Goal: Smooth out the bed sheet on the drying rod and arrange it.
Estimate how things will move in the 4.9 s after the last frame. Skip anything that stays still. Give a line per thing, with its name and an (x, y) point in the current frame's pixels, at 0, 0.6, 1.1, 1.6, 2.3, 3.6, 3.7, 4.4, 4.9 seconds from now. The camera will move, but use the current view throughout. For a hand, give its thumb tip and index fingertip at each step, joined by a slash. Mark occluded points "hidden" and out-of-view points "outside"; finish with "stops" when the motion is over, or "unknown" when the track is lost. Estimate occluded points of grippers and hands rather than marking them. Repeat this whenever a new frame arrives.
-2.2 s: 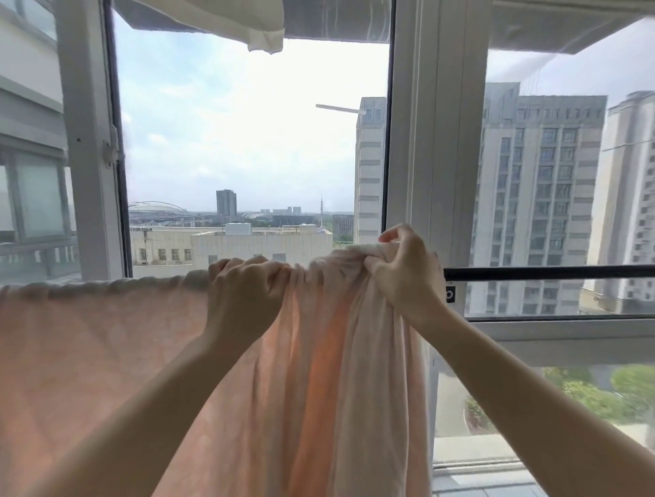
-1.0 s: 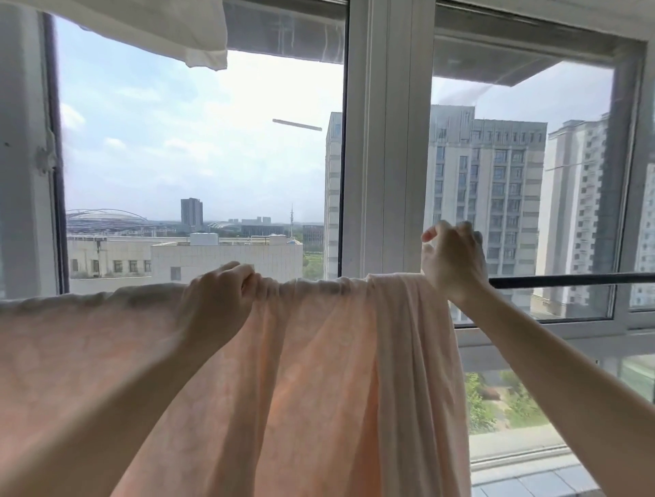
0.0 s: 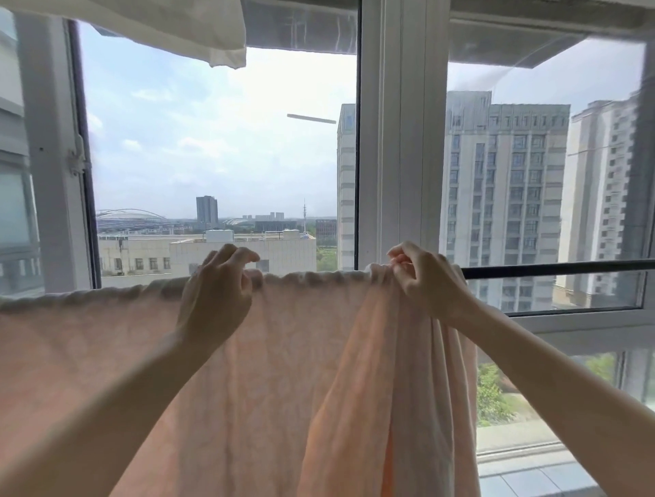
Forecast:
peach-pink bed sheet: (246, 389) (307, 389) (332, 390) (347, 380) (331, 374) (380, 362) (383, 363) (397, 372) (384, 376)
left hand: (243, 272)/(256, 260) (372, 272)/(366, 274) (351, 255)/(350, 267) (381, 265)/(359, 286) (381, 269)/(347, 286) (382, 254)/(380, 264) (373, 254)/(373, 263) (419, 270)/(420, 273) (360, 279)/(360, 280)
right hand: (392, 265)/(389, 257) (413, 294)/(411, 264) (437, 282)/(421, 257) (447, 297)/(464, 271) (430, 286)/(427, 262) (500, 240)/(500, 237) (502, 248)/(503, 246) (493, 263)/(489, 261) (438, 274)/(431, 272)

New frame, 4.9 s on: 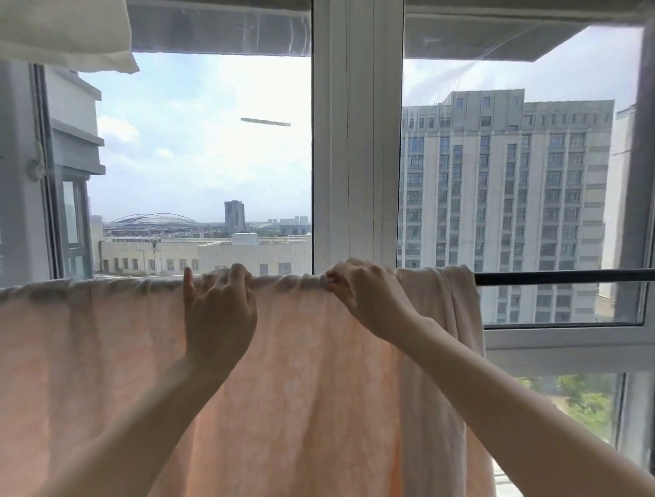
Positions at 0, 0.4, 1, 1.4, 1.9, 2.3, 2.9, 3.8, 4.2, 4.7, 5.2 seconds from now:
peach-pink bed sheet: (251, 389) (283, 390) (275, 396) (307, 393) (353, 403) (368, 391) (380, 386) (420, 397) (435, 386) (433, 385) (430, 384)
left hand: (244, 285)/(247, 286) (315, 260)/(317, 269) (340, 279)/(330, 281) (339, 268)/(331, 285) (405, 263)/(404, 274) (440, 280)/(428, 276) (428, 268)/(423, 276) (423, 269)/(422, 280) (423, 269)/(425, 279) (446, 265)/(447, 271) (465, 265)/(457, 271)
right hand: (324, 282)/(325, 279) (401, 261)/(395, 267) (403, 269)/(405, 274) (456, 268)/(450, 272) (452, 274)/(453, 280) (474, 292)/(469, 278) (477, 282)/(474, 275) (578, 256)/(569, 261) (613, 266)/(607, 267) (533, 268)/(528, 271) (558, 257)/(552, 258)

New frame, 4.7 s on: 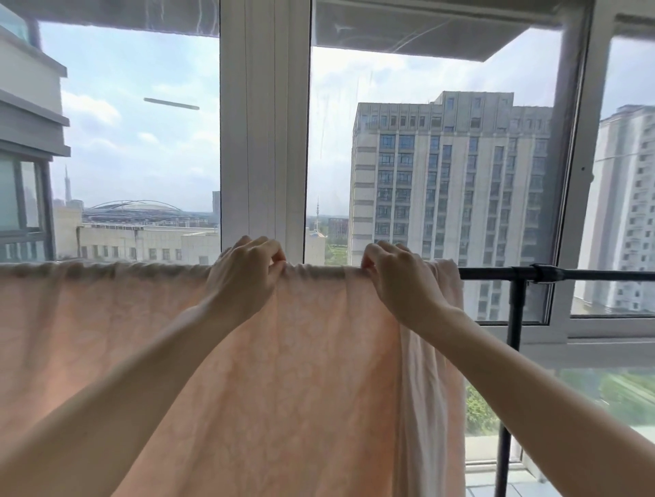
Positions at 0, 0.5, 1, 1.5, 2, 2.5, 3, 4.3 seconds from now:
peach-pink bed sheet: (241, 381) (245, 380) (248, 376) (273, 376) (285, 382) (323, 370) (360, 375) (373, 364)
left hand: (282, 258)/(282, 264) (302, 259)/(297, 265) (310, 243)/(309, 250) (367, 264)/(362, 263) (366, 257)/(358, 264) (363, 262)/(358, 270) (383, 255)/(384, 262) (409, 257)/(410, 264)
right hand: (372, 264)/(367, 266) (404, 253)/(401, 255) (392, 252)/(388, 260) (395, 260)/(396, 259) (430, 273)/(451, 257) (460, 247)/(450, 253) (513, 247)/(506, 252) (470, 260)/(462, 248)

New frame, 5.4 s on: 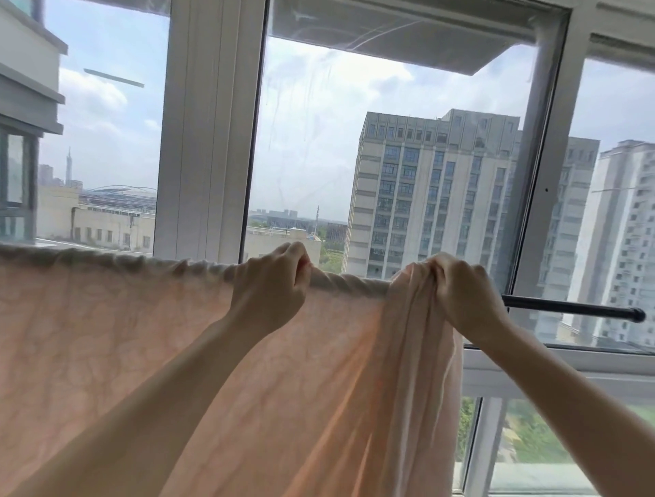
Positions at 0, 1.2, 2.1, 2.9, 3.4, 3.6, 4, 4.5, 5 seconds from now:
peach-pink bed sheet: (241, 384) (265, 383) (294, 364) (311, 374) (295, 370) (299, 366) (329, 396) (399, 399) (410, 394)
left hand: (308, 261)/(302, 271) (343, 262)/(342, 262) (356, 283)/(330, 290) (359, 277)/(347, 277) (315, 255)/(312, 265) (303, 263)/(304, 268) (395, 295)/(401, 280) (420, 282)/(402, 293) (437, 291)/(407, 294)
right hand: (437, 266)/(425, 273) (426, 284)/(423, 292) (440, 248)/(433, 251) (450, 284)/(444, 279) (481, 274)/(470, 274) (487, 286)/(477, 291) (482, 295)/(475, 294) (507, 326)/(494, 292) (528, 315)/(547, 296)

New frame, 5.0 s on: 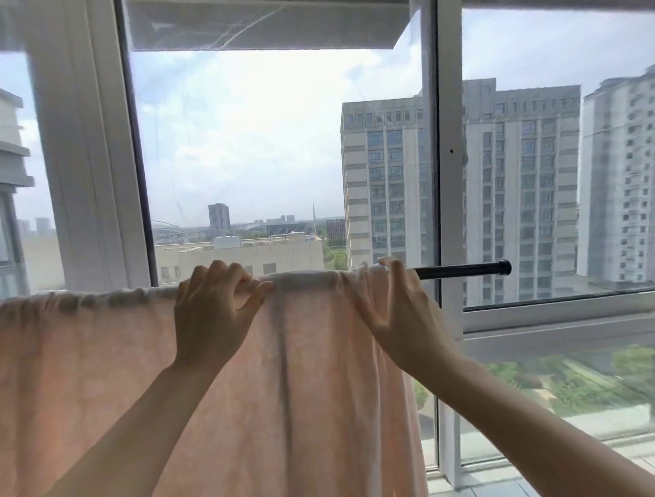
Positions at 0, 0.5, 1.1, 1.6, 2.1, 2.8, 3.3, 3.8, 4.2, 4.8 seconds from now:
peach-pink bed sheet: (225, 395) (200, 400) (223, 391) (205, 366) (239, 382) (232, 352) (299, 373) (339, 387) (373, 385) (282, 374)
left hand: (266, 283)/(247, 291) (258, 280)/(247, 288) (221, 280)/(231, 269) (329, 276)/(325, 275) (271, 257)/(276, 267) (345, 271)/(336, 278) (332, 274)/(328, 277) (385, 269)/(372, 265) (397, 266)/(400, 270) (341, 257)/(345, 259)
right hand: (352, 290)/(380, 266) (352, 261)/(351, 263) (394, 269)/(398, 261) (386, 274)/(399, 271) (400, 260)/(394, 270) (421, 252)/(417, 261) (444, 273)/(444, 271) (449, 277)/(455, 270) (459, 262)/(430, 248) (442, 230)/(430, 237)

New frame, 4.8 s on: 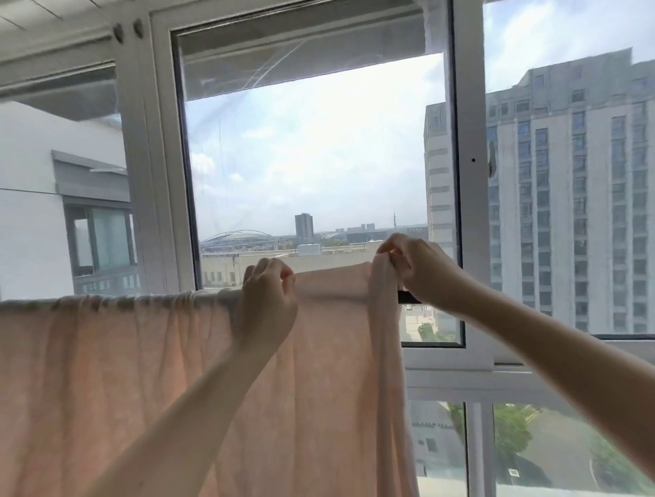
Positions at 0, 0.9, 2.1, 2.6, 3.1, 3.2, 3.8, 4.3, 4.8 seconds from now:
peach-pink bed sheet: (205, 374) (189, 383) (185, 383) (195, 385) (174, 396) (169, 394) (163, 402) (201, 387) (225, 389)
left hand: (288, 276)/(291, 278) (339, 283)/(343, 295) (370, 301)/(353, 301) (361, 285)/(352, 288) (369, 293)/(347, 286) (368, 288)/(351, 283) (330, 272)/(327, 270) (375, 273)/(364, 279) (356, 273)/(368, 273)
right hand: (388, 252)/(378, 260) (359, 289)/(349, 272) (371, 300)/(371, 293) (364, 273)/(365, 275) (360, 292)/(352, 286) (354, 295)/(345, 289) (353, 259)/(349, 261) (390, 267)/(388, 269) (427, 264)/(425, 261)

